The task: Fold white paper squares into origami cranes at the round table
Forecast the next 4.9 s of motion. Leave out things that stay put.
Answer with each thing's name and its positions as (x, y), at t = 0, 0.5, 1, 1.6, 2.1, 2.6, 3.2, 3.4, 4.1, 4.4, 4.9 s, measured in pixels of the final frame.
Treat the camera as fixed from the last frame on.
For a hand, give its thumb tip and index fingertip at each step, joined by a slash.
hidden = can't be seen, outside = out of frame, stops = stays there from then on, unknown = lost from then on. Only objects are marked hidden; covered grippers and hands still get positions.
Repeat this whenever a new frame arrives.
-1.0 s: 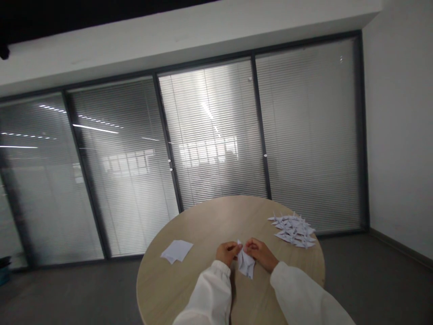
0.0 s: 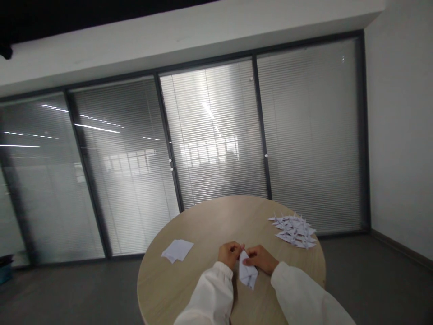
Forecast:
partly folded white origami paper: (248, 272) (246, 275) (248, 250) (244, 254) (242, 256) (245, 260) (243, 255) (243, 257) (242, 261) (242, 261) (242, 265)
left hand: (244, 244)/(242, 254) (242, 242)/(238, 259) (249, 255)/(243, 235) (240, 244)/(243, 244) (240, 243)/(241, 248) (243, 246)/(245, 246) (239, 241)/(242, 249) (241, 246)/(243, 249) stops
right hand: (243, 263)/(244, 264) (243, 267)/(244, 268) (248, 245)/(247, 247) (250, 241)/(248, 237) (247, 247)/(245, 247) (246, 252)/(246, 252) (248, 249)/(247, 250) (247, 249)/(247, 250) (245, 252)/(247, 254) (245, 251)/(245, 254) (245, 254)/(245, 259)

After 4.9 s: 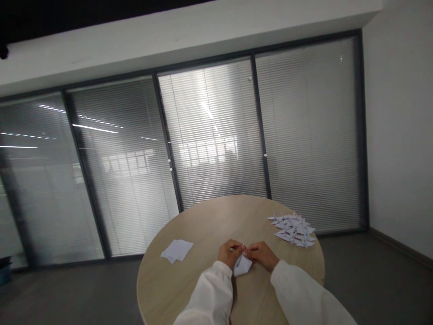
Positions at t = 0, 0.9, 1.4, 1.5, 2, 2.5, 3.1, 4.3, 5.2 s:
partly folded white origami paper: (242, 265) (241, 270) (244, 247) (245, 244) (242, 245) (240, 249) (244, 256) (246, 255) (246, 263)
left hand: (243, 247)/(243, 249) (243, 244)/(242, 254) (240, 240)/(240, 235) (241, 243)/(240, 236) (237, 239)/(238, 241) (237, 239)/(236, 242) (242, 244)/(243, 243) (241, 244)/(242, 245) (245, 247)/(242, 249)
right hand: (244, 253)/(245, 259) (243, 259)/(248, 265) (250, 241)/(249, 246) (251, 239)/(250, 242) (249, 242)/(250, 246) (249, 240)/(247, 244) (247, 249)/(245, 248) (248, 246)/(248, 247) (245, 250)/(248, 253)

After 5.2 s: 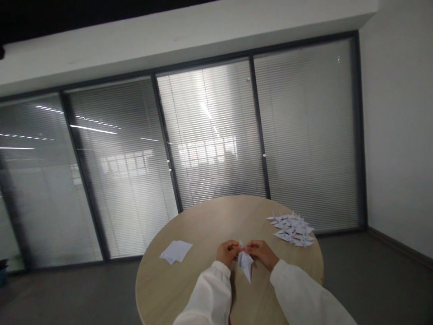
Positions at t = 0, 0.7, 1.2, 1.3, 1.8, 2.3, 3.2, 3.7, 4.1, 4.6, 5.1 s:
partly folded white origami paper: (246, 263) (242, 269) (240, 268) (239, 258) (242, 242) (244, 252) (245, 259) (244, 264) (245, 266) (235, 246) (234, 243)
left hand: (245, 247)/(241, 249) (243, 245)/(240, 252) (238, 239)/(240, 252) (232, 234)/(240, 244) (236, 239)/(238, 237) (242, 245)/(243, 245) (245, 249)/(243, 250) (245, 250)/(243, 249) (243, 244)/(241, 252) (233, 242)/(234, 247) unknown
right hand: (245, 250)/(247, 253) (244, 256)/(246, 259) (244, 257)/(246, 259) (246, 250)/(246, 254) (249, 240)/(250, 243) (249, 242)/(245, 241) (246, 248)/(246, 249) (244, 251)/(246, 253) (245, 253)/(245, 255) (249, 246)/(245, 235) (248, 244)/(247, 242)

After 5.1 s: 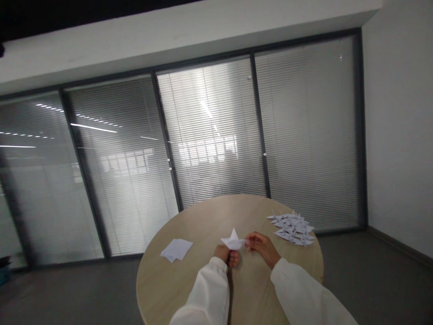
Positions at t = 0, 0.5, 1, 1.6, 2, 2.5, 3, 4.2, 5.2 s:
partly folded white origami paper: (233, 241) (239, 234) (241, 236) (241, 235) (241, 235) (241, 238) (242, 238) (246, 242) (242, 241)
right hand: (248, 242)/(247, 240) (253, 236)/(252, 238) (253, 236)/(252, 237) (255, 235)/(254, 235) (255, 235)/(254, 235) (252, 237)/(252, 236) (251, 239)/(249, 237) (253, 238)/(251, 240) (250, 240)/(247, 236)

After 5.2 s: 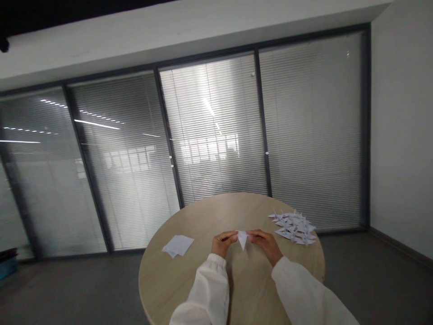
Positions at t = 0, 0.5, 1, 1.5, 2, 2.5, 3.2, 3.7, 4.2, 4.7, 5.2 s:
partly folded white origami paper: (242, 238) (242, 237) (243, 240) (243, 237) (243, 238) (242, 238) (241, 235) (240, 234) (235, 239) (238, 246) (237, 249)
left hand: (238, 237)/(237, 233) (238, 237)/(236, 236) (238, 239)/(233, 232) (233, 235)/(227, 230) (233, 233)/(233, 233) (237, 237)/(236, 236) (233, 234)/(233, 233) (230, 231)/(232, 229) (224, 228)/(226, 223) (230, 231)/(231, 226) (231, 233)/(233, 227)
right hand: (251, 237)/(247, 234) (250, 236)/(249, 236) (250, 239)/(249, 237) (252, 236)/(251, 235) (251, 236)/(251, 236) (250, 238)/(249, 237) (252, 235)/(253, 234) (252, 236)/(253, 235) (246, 248)/(246, 242) (249, 238)/(248, 238) (248, 245)/(244, 240)

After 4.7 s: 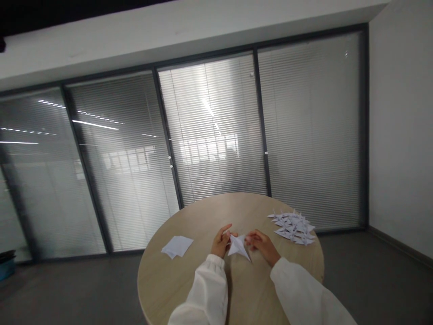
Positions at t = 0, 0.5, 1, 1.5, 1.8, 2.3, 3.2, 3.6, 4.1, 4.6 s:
partly folded white origami paper: (237, 246) (237, 249) (237, 248) (244, 234) stops
left hand: (229, 231)/(231, 226) (231, 233)/(233, 227) (233, 234)/(235, 230) (237, 239)/(237, 230) (235, 235)/(234, 231) (233, 234)/(233, 231) (232, 234)/(233, 232) (236, 237)/(237, 230) (237, 236)/(238, 233) (235, 234)/(237, 236)
right hand: (248, 238)/(247, 238) (247, 244)/(244, 240) (247, 243)/(245, 240) (255, 232)/(253, 229) (254, 232)/(252, 229) (257, 231)/(254, 229) (257, 231)/(255, 230) (255, 232)/(253, 231) (253, 235)/(249, 232) (251, 235)/(249, 234)

